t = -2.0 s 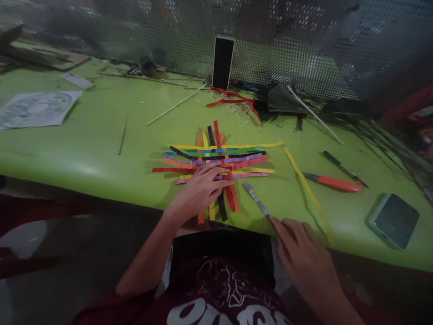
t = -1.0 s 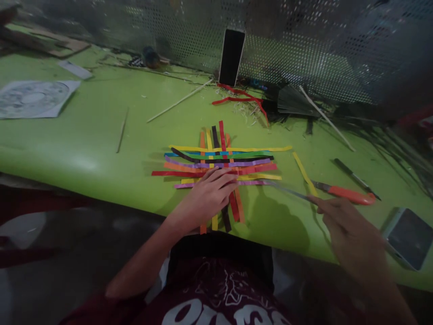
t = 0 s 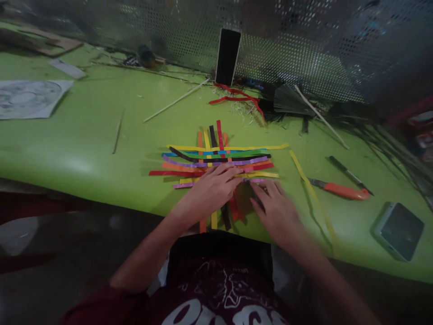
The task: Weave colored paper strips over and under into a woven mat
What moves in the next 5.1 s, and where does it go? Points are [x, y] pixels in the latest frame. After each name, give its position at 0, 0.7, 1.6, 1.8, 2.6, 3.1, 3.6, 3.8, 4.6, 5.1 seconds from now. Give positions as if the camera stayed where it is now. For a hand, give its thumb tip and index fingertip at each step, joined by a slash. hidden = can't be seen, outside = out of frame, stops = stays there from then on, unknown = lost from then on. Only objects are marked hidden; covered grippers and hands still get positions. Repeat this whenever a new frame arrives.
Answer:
gray paper strip: [259, 200] [260, 204] [261, 199] [264, 200] [265, 203] [256, 199] [253, 208] [253, 208] [254, 198] [253, 204]
left hand: [236, 185]/[243, 179] [237, 184]/[244, 174] [235, 185]/[244, 175] [235, 186]/[244, 176] [235, 186]/[244, 176] [234, 185]/[243, 177] [235, 186]/[240, 181] [234, 186]/[239, 181] [234, 181]/[241, 170] [234, 182]/[240, 174]
right hand: [253, 197]/[248, 182] [257, 196]/[246, 186] [257, 191]/[249, 186] [259, 195]/[249, 188] [259, 192]/[248, 190] [253, 190]/[243, 182] [250, 201]/[240, 188] [249, 201]/[238, 191] [248, 184]/[245, 173] [246, 181]/[241, 173]

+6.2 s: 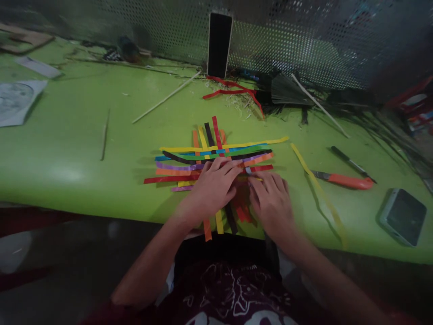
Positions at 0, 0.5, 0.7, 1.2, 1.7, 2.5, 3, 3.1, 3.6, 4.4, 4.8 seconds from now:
gray paper strip: [257, 203] [259, 207] [258, 206] [255, 202] [256, 200] [257, 200] [259, 199] [259, 198] [258, 199] [257, 197] [258, 193]
left hand: [234, 182]/[243, 171] [233, 182]/[243, 170] [234, 182]/[244, 169] [234, 182]/[242, 172] [234, 182]/[241, 169] [233, 174]/[238, 167] [232, 174]/[239, 167] [232, 175]/[239, 168] [233, 174]/[236, 168] [234, 169]/[239, 161] [234, 170]/[241, 159]
right hand: [252, 185]/[247, 179] [253, 185]/[249, 177] [252, 180]/[247, 173] [249, 175]/[244, 170] [245, 178]/[239, 167] [253, 181]/[241, 171] [250, 181]/[239, 171] [250, 182]/[238, 171] [249, 183]/[238, 173] [248, 182]/[239, 168] [249, 181]/[240, 168]

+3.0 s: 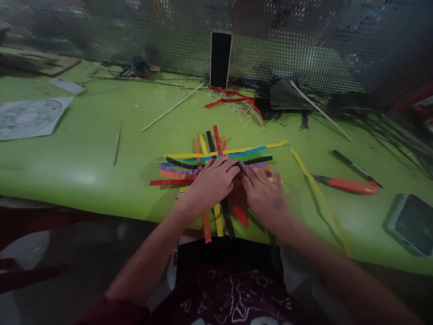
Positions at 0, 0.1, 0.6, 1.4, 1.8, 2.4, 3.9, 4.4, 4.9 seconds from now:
left hand: [231, 178]/[238, 171] [231, 178]/[238, 171] [232, 177]/[235, 172] [233, 173]/[238, 165] [233, 173]/[240, 164] [234, 173]/[240, 165] [233, 171]/[241, 161] stops

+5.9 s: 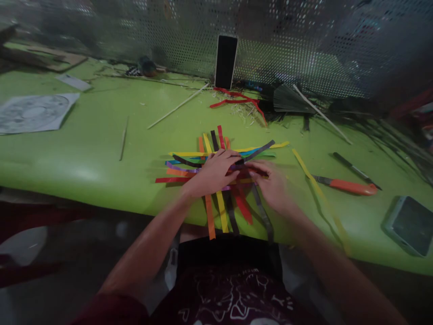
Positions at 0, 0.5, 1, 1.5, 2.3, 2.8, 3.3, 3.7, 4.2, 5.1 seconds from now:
left hand: [238, 170]/[244, 160] [237, 169]/[244, 162] [235, 170]/[243, 165] [231, 162]/[238, 158] [232, 161]/[234, 156] [233, 157]/[235, 156] stops

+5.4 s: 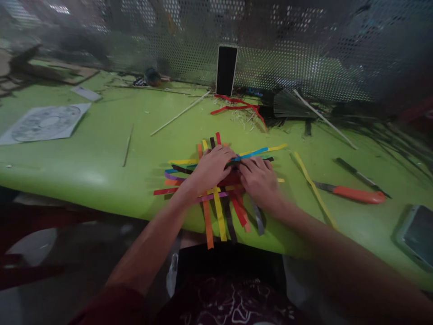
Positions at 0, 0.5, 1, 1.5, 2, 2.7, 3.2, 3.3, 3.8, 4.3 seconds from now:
gray paper strip: [251, 197] [246, 193] [246, 187] [246, 187] [246, 189] [243, 184] stops
long yellow paper strip: [319, 197] [319, 197] [331, 220] [310, 182] [312, 177] stops
left hand: [230, 164]/[237, 158] [234, 165]/[237, 158] [235, 179]/[232, 164] [234, 180]/[232, 164] [237, 179]/[234, 160] stops
right hand: [240, 172]/[237, 167] [249, 211]/[243, 199] [306, 227]/[303, 210] [295, 190]/[291, 176] [254, 211]/[246, 201] [244, 220]/[240, 200] [257, 210]/[240, 191] stops

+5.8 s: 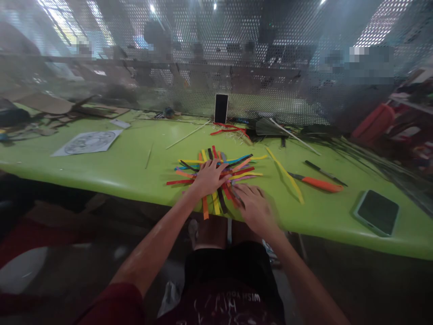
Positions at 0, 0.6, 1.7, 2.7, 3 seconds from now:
left hand: [229, 175]/[227, 165] [229, 174]/[226, 165] [213, 168]/[214, 163] [204, 160]/[210, 160] [197, 159]/[205, 158]
right hand: [237, 197]/[231, 188] [236, 198]/[228, 190] [255, 195]/[247, 195] [258, 197]/[249, 196] [260, 205]/[248, 201]

